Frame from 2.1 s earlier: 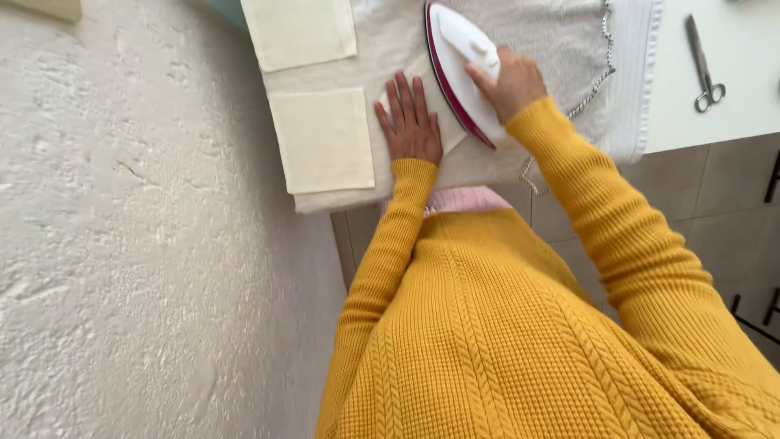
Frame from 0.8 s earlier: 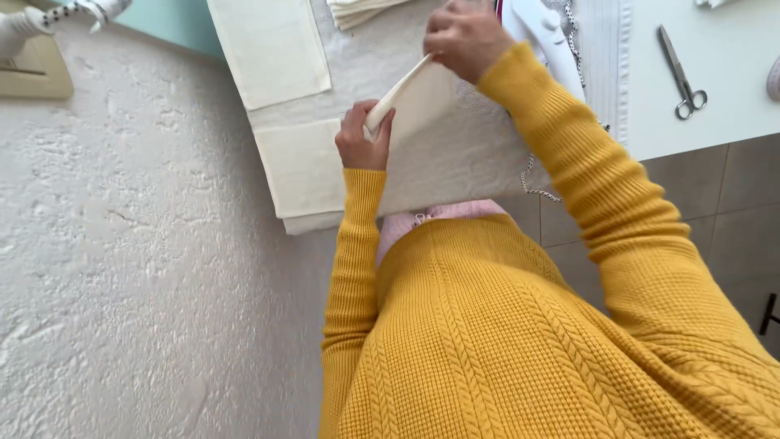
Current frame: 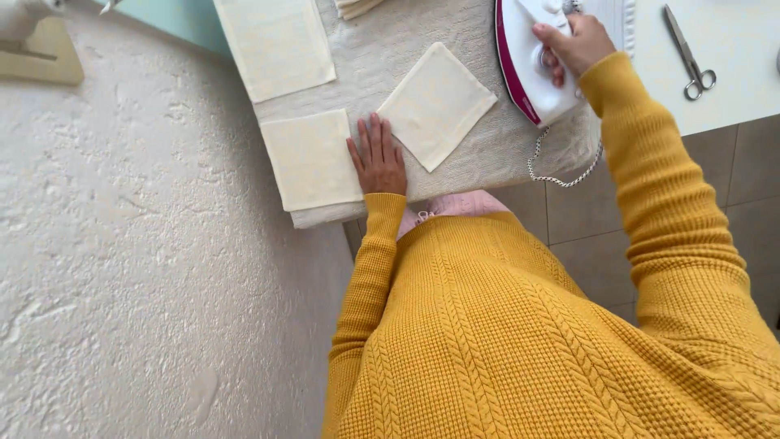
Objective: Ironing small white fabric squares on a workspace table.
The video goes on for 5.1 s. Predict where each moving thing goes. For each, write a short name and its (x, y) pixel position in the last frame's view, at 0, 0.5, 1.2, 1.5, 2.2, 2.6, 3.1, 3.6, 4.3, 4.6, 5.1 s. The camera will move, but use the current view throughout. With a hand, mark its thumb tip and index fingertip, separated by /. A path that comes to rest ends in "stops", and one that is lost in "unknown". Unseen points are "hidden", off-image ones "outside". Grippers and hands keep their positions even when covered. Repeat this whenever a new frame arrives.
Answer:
white and magenta iron: (539, 55) (428, 108) (432, 134) (436, 128) (433, 123) (434, 127) (434, 113) (429, 96) (448, 106) (450, 102) (453, 91)
left hand: (397, 147)/(385, 123) (397, 149)/(369, 122) (397, 148)/(370, 121) (398, 147)/(371, 119) (398, 148)/(371, 121) (398, 147)/(371, 120) (397, 144)/(369, 116) (399, 146)/(370, 118) (417, 127)/(389, 97) stops
right hand: (536, 27)/(544, 46) (422, 112)/(453, 110) (421, 130)/(450, 119) (426, 133)/(456, 125) (424, 128)/(454, 120) (422, 125)/(450, 116) (425, 112)/(456, 106) (422, 95)/(456, 102) (436, 97)/(467, 104) (437, 90)/(469, 99) (444, 84)/(475, 88)

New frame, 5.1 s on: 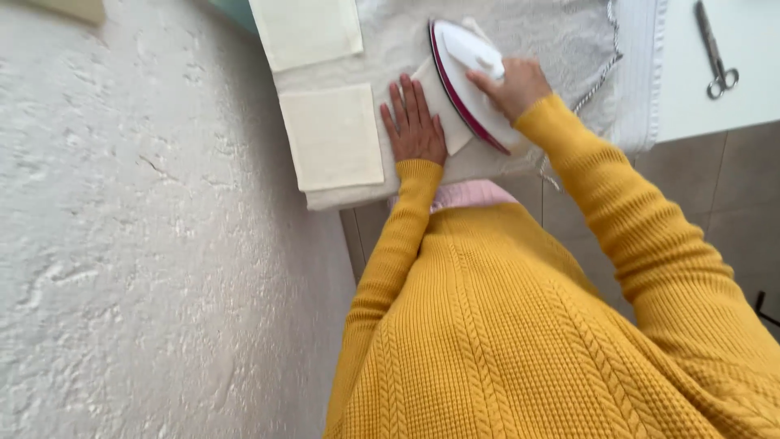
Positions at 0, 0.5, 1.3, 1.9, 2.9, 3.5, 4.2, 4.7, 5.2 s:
white and magenta iron: (474, 82) (474, 67) (477, 62) (486, 65) (466, 94) (431, 122) (419, 92) (453, 80) (474, 74)
left hand: (437, 115)/(412, 82) (438, 113)/(411, 79) (448, 105)/(425, 69) (446, 101)/(423, 65) (400, 144)/(376, 117) stops
right hand: (468, 73)/(496, 80) (471, 64)/(498, 72) (472, 59)/(497, 72) (481, 43)/(504, 54) (457, 82)/(482, 99) (419, 113)/(449, 100) (418, 92)/(453, 89) (445, 68)/(479, 71) (468, 48)/(496, 52)

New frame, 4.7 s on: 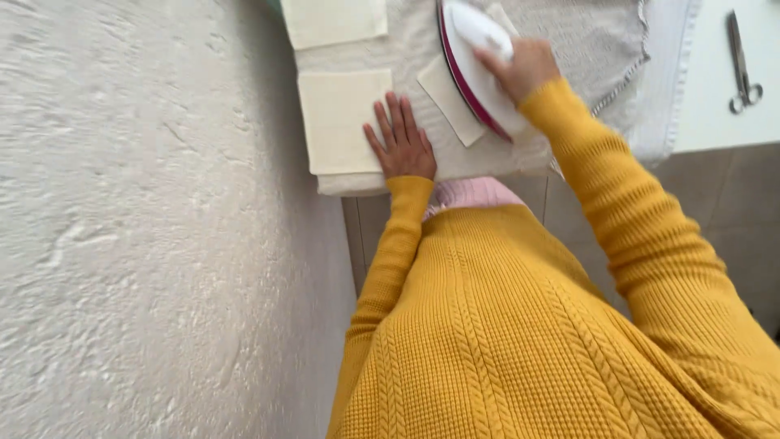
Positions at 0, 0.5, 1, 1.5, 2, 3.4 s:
white and magenta iron: (481, 65) (503, 60) (569, 50) (591, 31) stops
small white fabric square: (459, 88) (459, 88) (484, 76) (448, 90) (298, 140) (294, 118)
stack of white fabric squares: (346, 122) (346, 122) (346, 122) (346, 122) (319, 141) (319, 128)
left hand: (421, 129)/(399, 97) (421, 126)/(399, 93) (459, 66)/(431, 33) (438, 84)/(423, 76) (291, 122)/(281, 119) (291, 114)/(284, 118)
right hand: (473, 52)/(505, 60) (498, 34)/(524, 41) (571, 31)/(592, 49) (470, 94)/(467, 53) (348, 107)/(352, 104) (352, 86)/(354, 59)

